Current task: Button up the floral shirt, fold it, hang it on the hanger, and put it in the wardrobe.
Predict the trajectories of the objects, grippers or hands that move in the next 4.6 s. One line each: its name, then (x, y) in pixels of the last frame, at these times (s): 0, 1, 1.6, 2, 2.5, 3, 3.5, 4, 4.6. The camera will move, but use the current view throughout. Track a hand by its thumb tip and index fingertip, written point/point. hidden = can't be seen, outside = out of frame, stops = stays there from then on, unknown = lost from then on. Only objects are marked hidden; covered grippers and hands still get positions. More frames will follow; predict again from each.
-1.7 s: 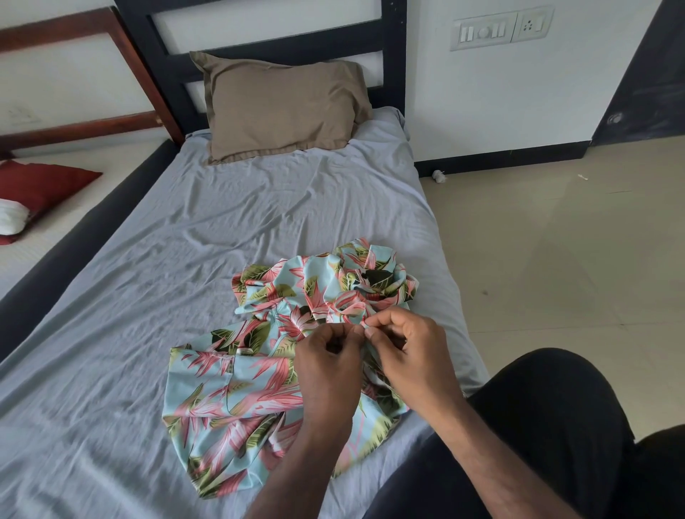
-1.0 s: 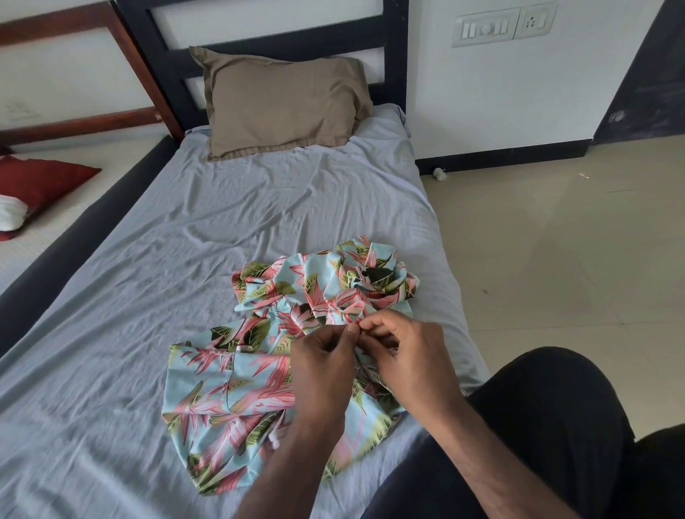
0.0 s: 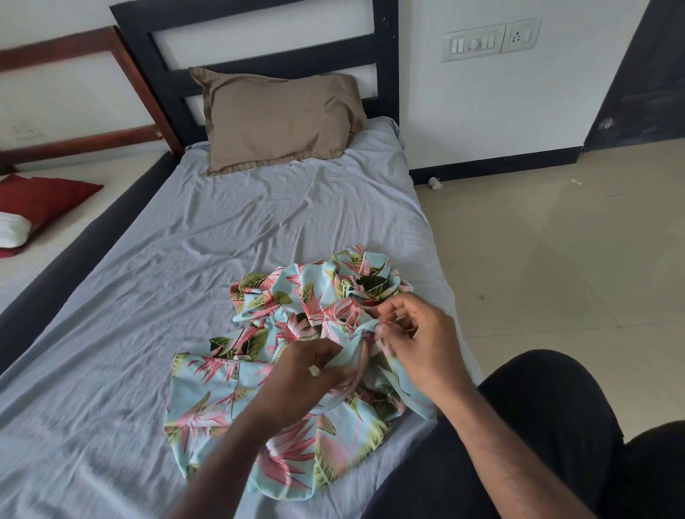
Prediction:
light blue floral shirt: (294, 358) (304, 368) (287, 363) (285, 364) stops
left hand: (351, 364)/(346, 371) (309, 314)/(299, 303) (364, 336)/(367, 323) (352, 338)/(358, 321) (354, 331)/(360, 326) (350, 331)/(359, 336) (342, 341)/(346, 350) (332, 346)/(338, 361) (330, 340)/(334, 366)
right hand: (380, 327)/(378, 318) (381, 317)/(383, 332) (367, 323)/(364, 327) (360, 328)/(359, 339) (364, 324)/(365, 333) (364, 330)/(362, 334) (356, 345)/(350, 336) (345, 349)/(344, 346) (346, 351)/(337, 340)

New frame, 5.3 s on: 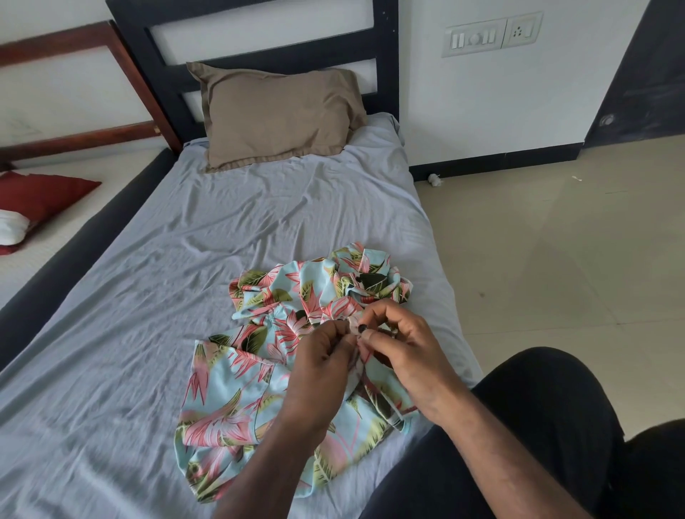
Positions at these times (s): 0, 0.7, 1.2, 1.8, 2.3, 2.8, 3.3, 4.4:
light blue floral shirt: (289, 364) (311, 369) (300, 360) (304, 366) (315, 372) (315, 368) (330, 369) (322, 364)
left hand: (353, 336)/(361, 348) (306, 362)/(294, 357) (322, 391)/(322, 393) (383, 338)/(383, 334) (343, 322)/(334, 284) (343, 280)/(348, 289) (383, 292)/(368, 314) (322, 272)/(344, 279)
right hand: (364, 334)/(362, 332) (391, 312)/(383, 318) (372, 318)/(376, 318) (366, 299)/(389, 255) (378, 308)/(383, 288) (384, 315)/(383, 283) (373, 300)/(381, 297) (383, 278)/(386, 277)

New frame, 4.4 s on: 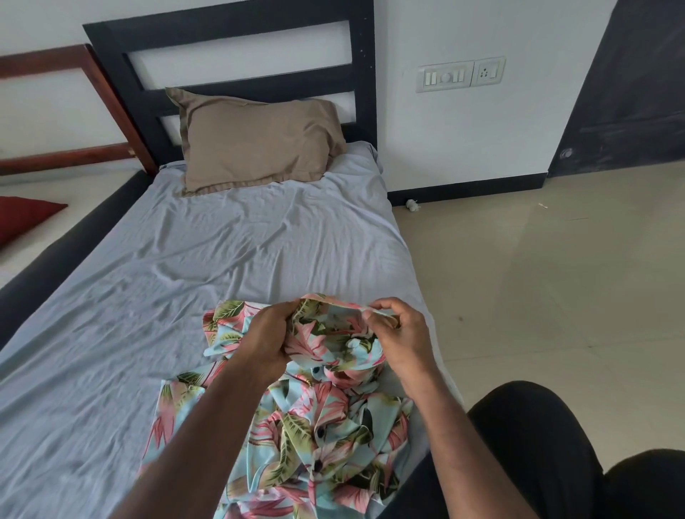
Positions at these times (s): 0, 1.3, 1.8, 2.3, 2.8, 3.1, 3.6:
light blue floral shirt: (300, 407) (300, 406) (299, 408) (289, 420) (259, 371) (209, 210) (177, 5)
left hand: (300, 306)/(323, 313) (288, 280)/(284, 291) (313, 315)/(292, 307) (337, 352)/(318, 368) (267, 133)/(283, 158) unknown
right hand: (363, 312)/(366, 311) (366, 318)/(358, 327) (365, 307)/(368, 301) (332, 333)/(338, 299) (302, 204)/(269, 192) (289, 11)/(282, 60) unknown

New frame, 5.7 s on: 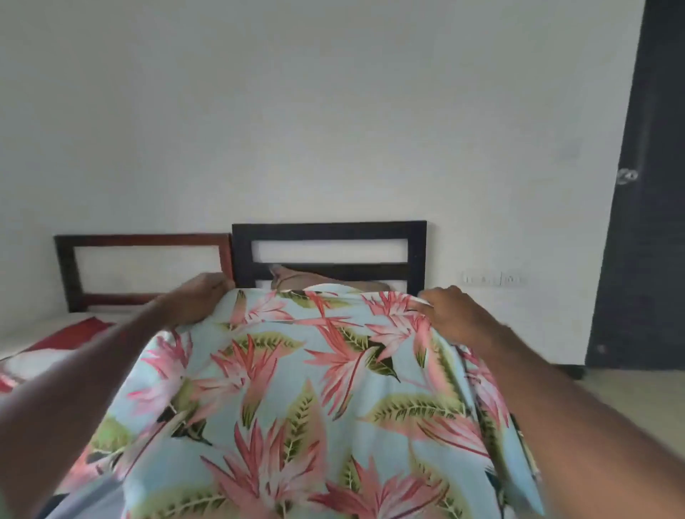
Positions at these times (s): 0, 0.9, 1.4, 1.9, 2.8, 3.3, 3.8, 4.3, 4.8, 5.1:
light blue floral shirt: (310, 439) (349, 482) (348, 498) outside outside outside outside outside outside outside
left hand: (228, 284)/(226, 297) (294, 395)/(287, 401) unknown
right hand: (413, 304)/(420, 314) (400, 409)/(411, 410) (444, 426)/(446, 431) (484, 438)/(485, 423) outside outside outside outside outside outside

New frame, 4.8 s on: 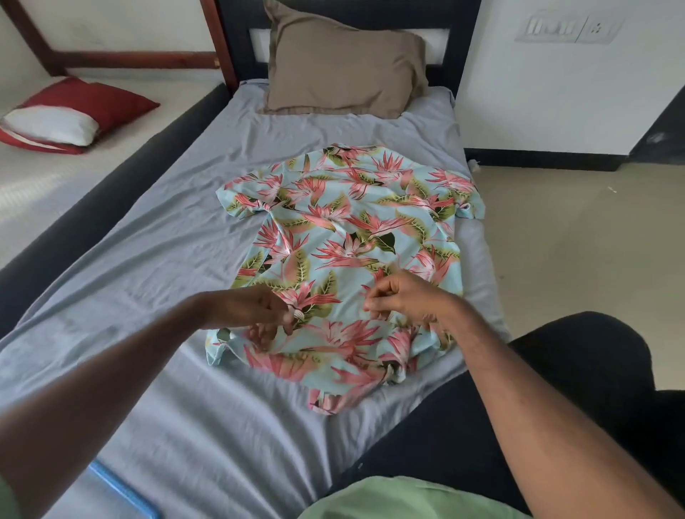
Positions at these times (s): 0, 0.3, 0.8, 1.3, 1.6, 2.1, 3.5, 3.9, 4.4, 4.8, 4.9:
light blue floral shirt: (345, 262) (345, 269) (353, 263) (349, 267) (345, 275) (347, 289) (345, 281) stops
left hand: (293, 320)/(279, 335) (227, 303)/(191, 310) (238, 323)/(224, 342) (239, 307)/(231, 333) (231, 314)/(227, 327) (212, 343)/(227, 336) (269, 434)/(267, 410) (238, 400)/(249, 397) (253, 437)/(283, 419) (261, 396)/(263, 374) (262, 392)/(284, 376)
right hand: (367, 308)/(364, 309) (441, 281)/(458, 270) (416, 310)/(432, 302) (412, 330)/(419, 327) (420, 334)/(417, 322) (430, 353)/(421, 344) (345, 428)/(334, 413) (337, 413)/(330, 403) (342, 417)/(341, 424) (339, 410)/(336, 408) (338, 409)/(340, 411)

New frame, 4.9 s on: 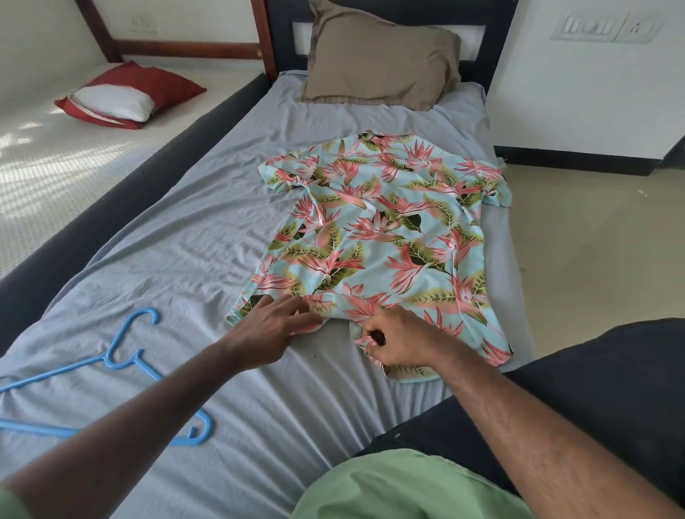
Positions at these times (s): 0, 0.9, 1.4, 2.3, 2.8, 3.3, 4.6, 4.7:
left hand: (298, 330)/(318, 318) (294, 301)/(306, 305) (288, 302)/(310, 299) (314, 331)/(297, 322) (262, 332)/(281, 323) (259, 301)/(238, 304) (288, 216)/(282, 232) (286, 212)/(285, 224)
right hand: (366, 347)/(368, 349) (368, 337)/(379, 343) (369, 331)/(374, 336) (363, 352)/(378, 345) (435, 364)/(430, 367) (478, 326)/(498, 330) (346, 196)/(338, 190) (326, 187)/(320, 186)

